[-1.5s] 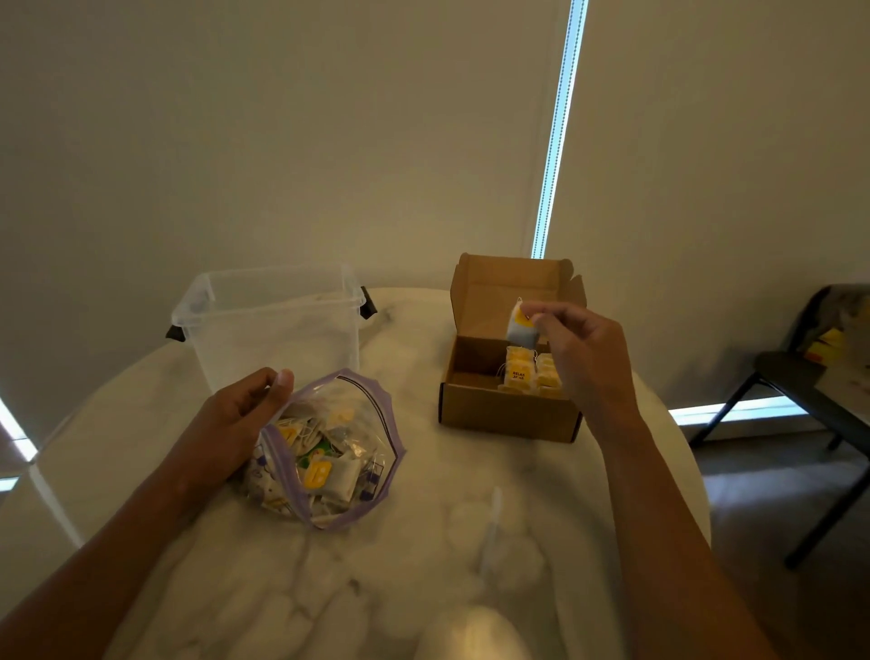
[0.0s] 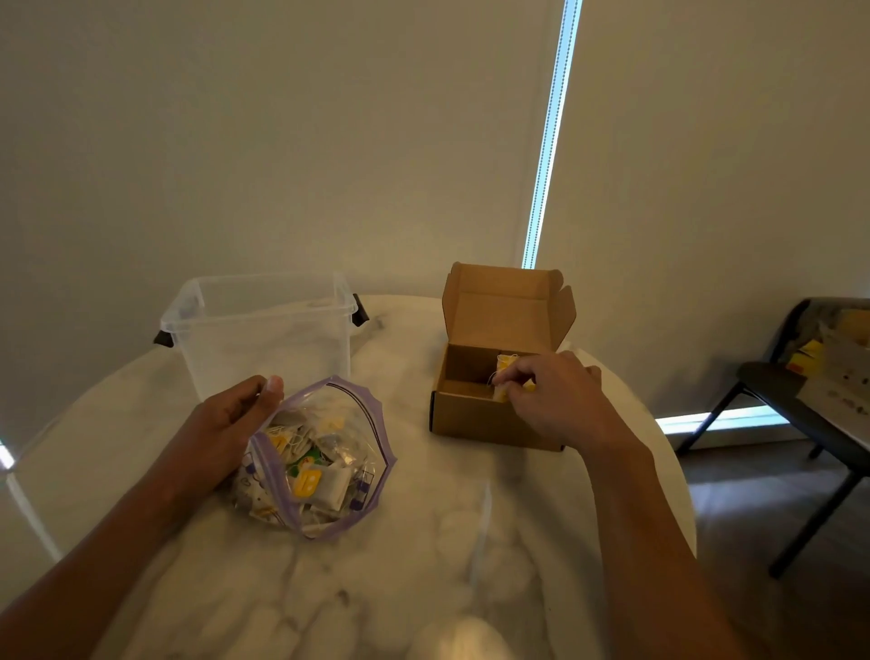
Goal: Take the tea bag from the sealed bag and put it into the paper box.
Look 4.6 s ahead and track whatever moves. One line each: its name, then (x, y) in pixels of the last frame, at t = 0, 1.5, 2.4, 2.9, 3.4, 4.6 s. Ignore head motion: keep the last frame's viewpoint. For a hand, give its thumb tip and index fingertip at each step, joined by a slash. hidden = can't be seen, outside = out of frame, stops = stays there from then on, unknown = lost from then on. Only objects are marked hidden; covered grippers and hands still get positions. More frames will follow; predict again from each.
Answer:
tea bag with yellow tag: (322, 486) (408, 379) (491, 360) (477, 381) (507, 372) hidden
right hand: (508, 376)/(495, 375) (422, 355)/(415, 355) (505, 343)/(503, 323) (491, 362)/(485, 358) (524, 351)/(520, 344) (387, 395)/(380, 373)

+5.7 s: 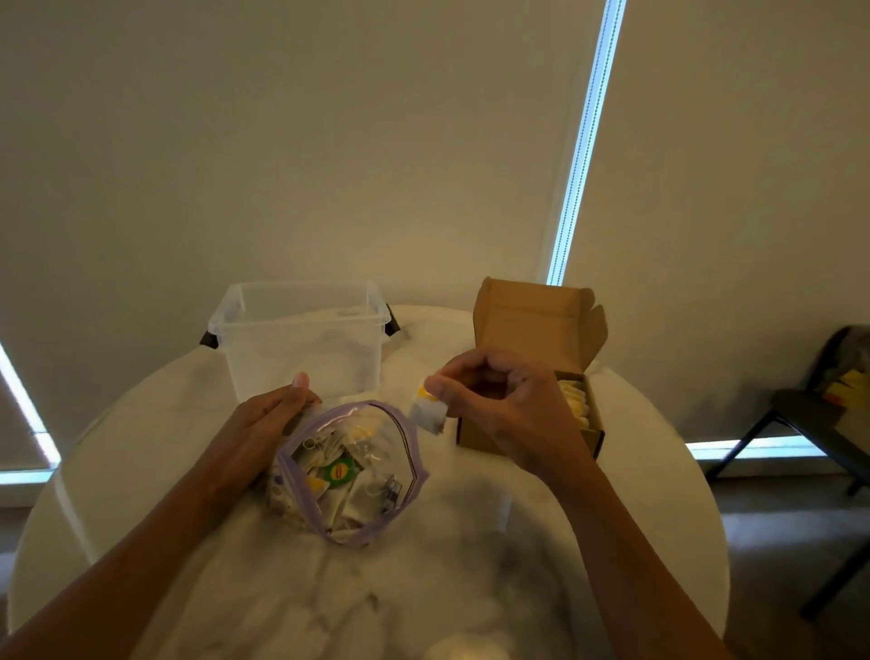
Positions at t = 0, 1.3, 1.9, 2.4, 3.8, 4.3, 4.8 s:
tea bag with yellow tag: (430, 410) (505, 389) stops
tea bag with yellow tag: hidden hidden hidden hidden (336, 477) (345, 479) (390, 416)
right hand: (440, 382)/(444, 374) (506, 372)/(500, 365) (417, 414)/(409, 403) (336, 480)/(314, 469) (369, 444)/(344, 439) (345, 456)/(338, 444) (412, 397)/(394, 387)

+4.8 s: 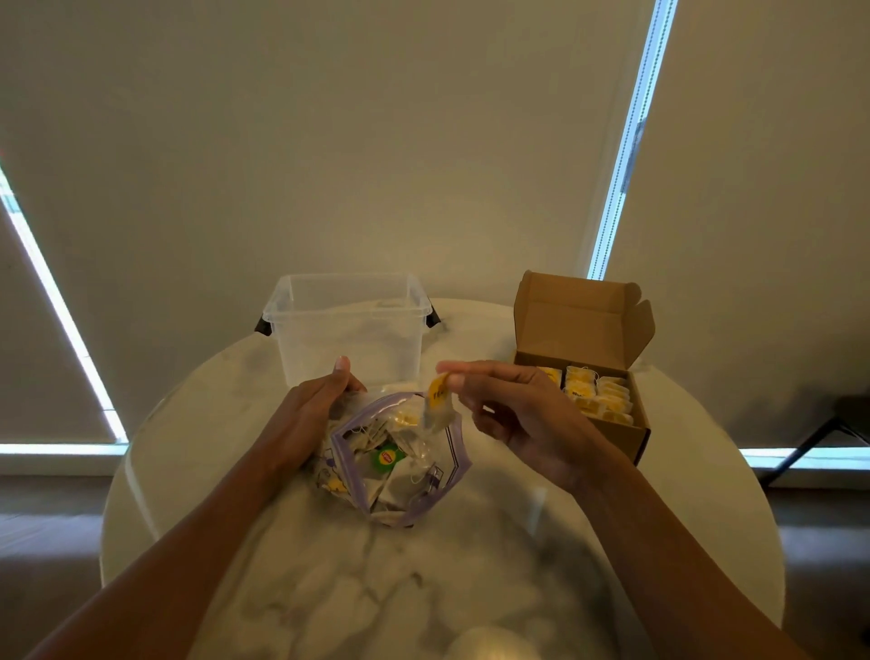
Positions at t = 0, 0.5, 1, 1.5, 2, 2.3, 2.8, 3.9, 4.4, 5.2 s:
tea bag with yellow tag: (438, 403) (517, 338) (545, 377) (546, 387) (541, 389) (541, 389) (541, 389) (541, 389) (541, 389) hidden
tea bag with green tag: hidden hidden hidden hidden hidden hidden hidden hidden (405, 454) (455, 397)
right hand: (457, 386)/(440, 376) (542, 334)/(529, 321) (551, 358)/(549, 348) (557, 369)/(552, 363) (422, 436)/(410, 423) (398, 480)/(364, 475) (405, 439)/(388, 425) (371, 483)/(368, 470) (408, 425)/(404, 410) (479, 383)/(472, 359)

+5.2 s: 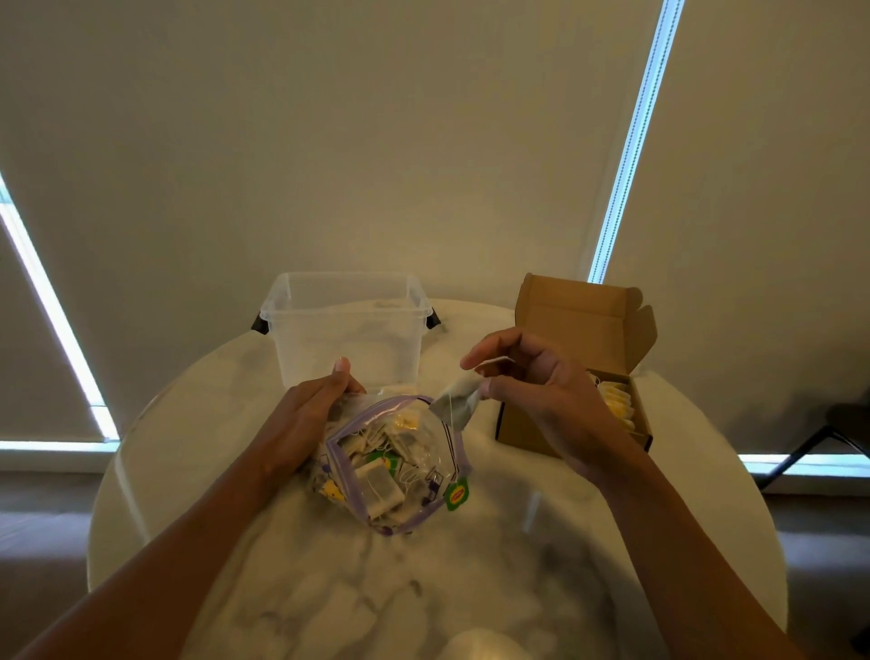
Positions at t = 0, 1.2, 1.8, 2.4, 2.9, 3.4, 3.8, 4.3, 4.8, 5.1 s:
tea bag with green tag: (457, 400) (542, 389) (547, 392) (554, 396) (554, 396) (554, 396) (554, 396) hidden hidden hidden
tea bag with yellow tag: hidden hidden hidden hidden (408, 438) (431, 423) (569, 325) (540, 383) (555, 397) (555, 397)
right hand: (482, 387)/(475, 363) (542, 374)/(528, 361) (499, 372)/(500, 362) (362, 516)/(362, 486) (425, 430)/(415, 409) (448, 408)/(426, 403) (572, 311)/(575, 303) (539, 369)/(537, 360) (535, 346)/(532, 341) (389, 463)/(380, 454)

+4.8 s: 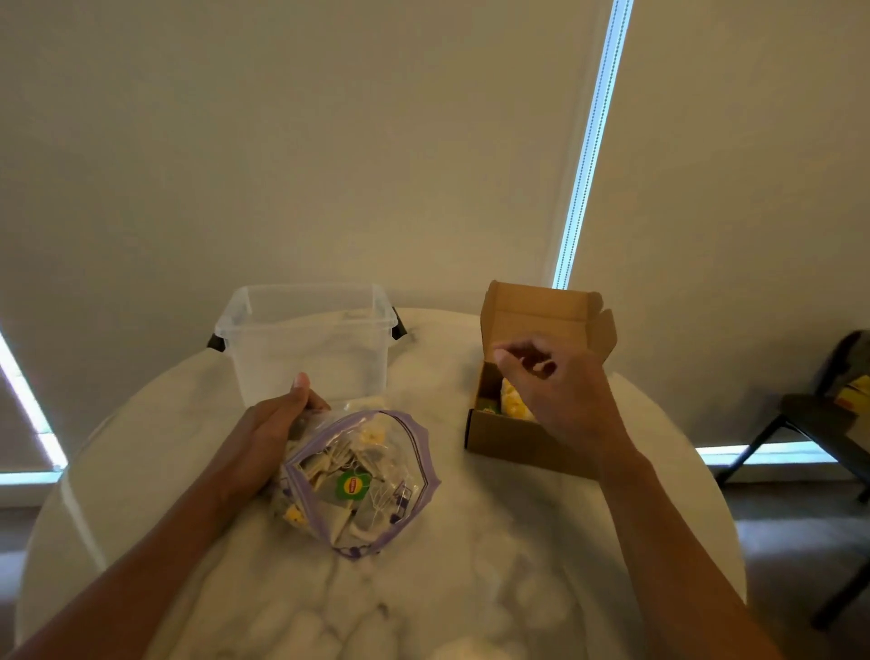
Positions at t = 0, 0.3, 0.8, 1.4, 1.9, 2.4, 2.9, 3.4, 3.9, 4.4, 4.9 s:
tea bag with yellow tag: hidden hidden hidden (387, 450) (509, 351) (505, 393) (516, 397) (517, 407) stops
tea bag with green tag: hidden hidden hidden hidden hidden hidden hidden hidden hidden (369, 449) (418, 381)
left hand: (301, 372)/(327, 424) (302, 370)/(328, 421) (305, 368)/(328, 420) (300, 369)/(330, 421) (315, 376)/(335, 424) (330, 395)/(328, 434) (332, 392)/(331, 435) (328, 387)/(323, 432) (328, 397)/(321, 431) stops
right hand: (499, 354)/(497, 348) (353, 481)/(343, 471) (325, 512)/(316, 498) (407, 425)/(394, 420) (529, 338)/(526, 331) (508, 375)/(506, 370) (520, 399)/(519, 386) (394, 437)/(391, 424) (334, 523)/(315, 501) (393, 432)/(387, 434) (444, 373)/(417, 383)

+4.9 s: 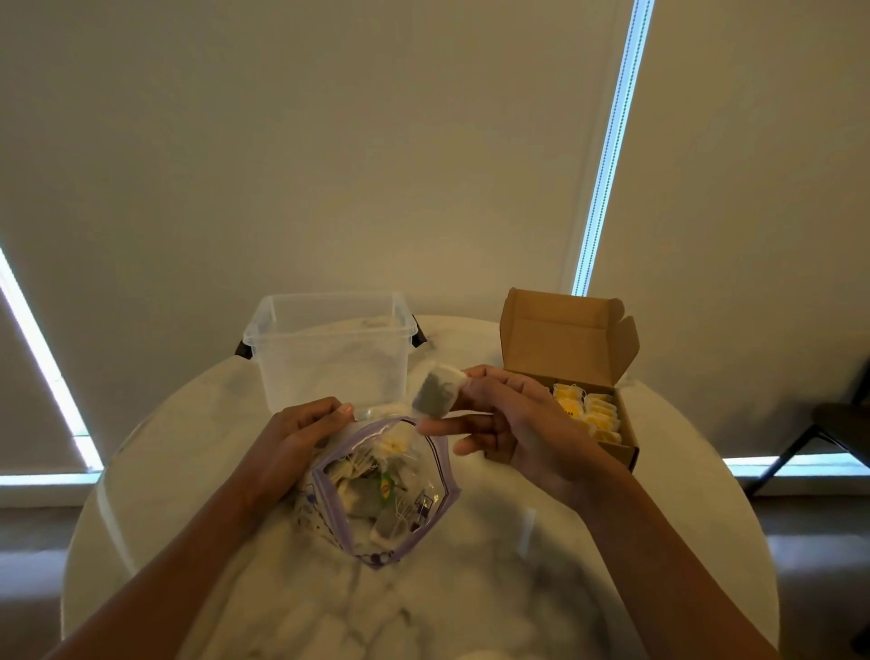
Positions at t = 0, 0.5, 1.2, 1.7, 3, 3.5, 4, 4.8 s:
tea bag with green tag: (439, 391) (499, 391) (559, 428) (579, 372) (541, 497) (535, 538) (535, 538) (497, 392)
tea bag with green tag: hidden hidden hidden (401, 518) (401, 518) (401, 518) (472, 402) (567, 229)
right hand: (464, 382)/(437, 392) (496, 364)/(493, 343) (541, 371)/(548, 344) (587, 340)/(597, 322) (513, 466)/(494, 463) (452, 512)/(452, 511) (545, 344)/(519, 365) (603, 172)/(570, 170)

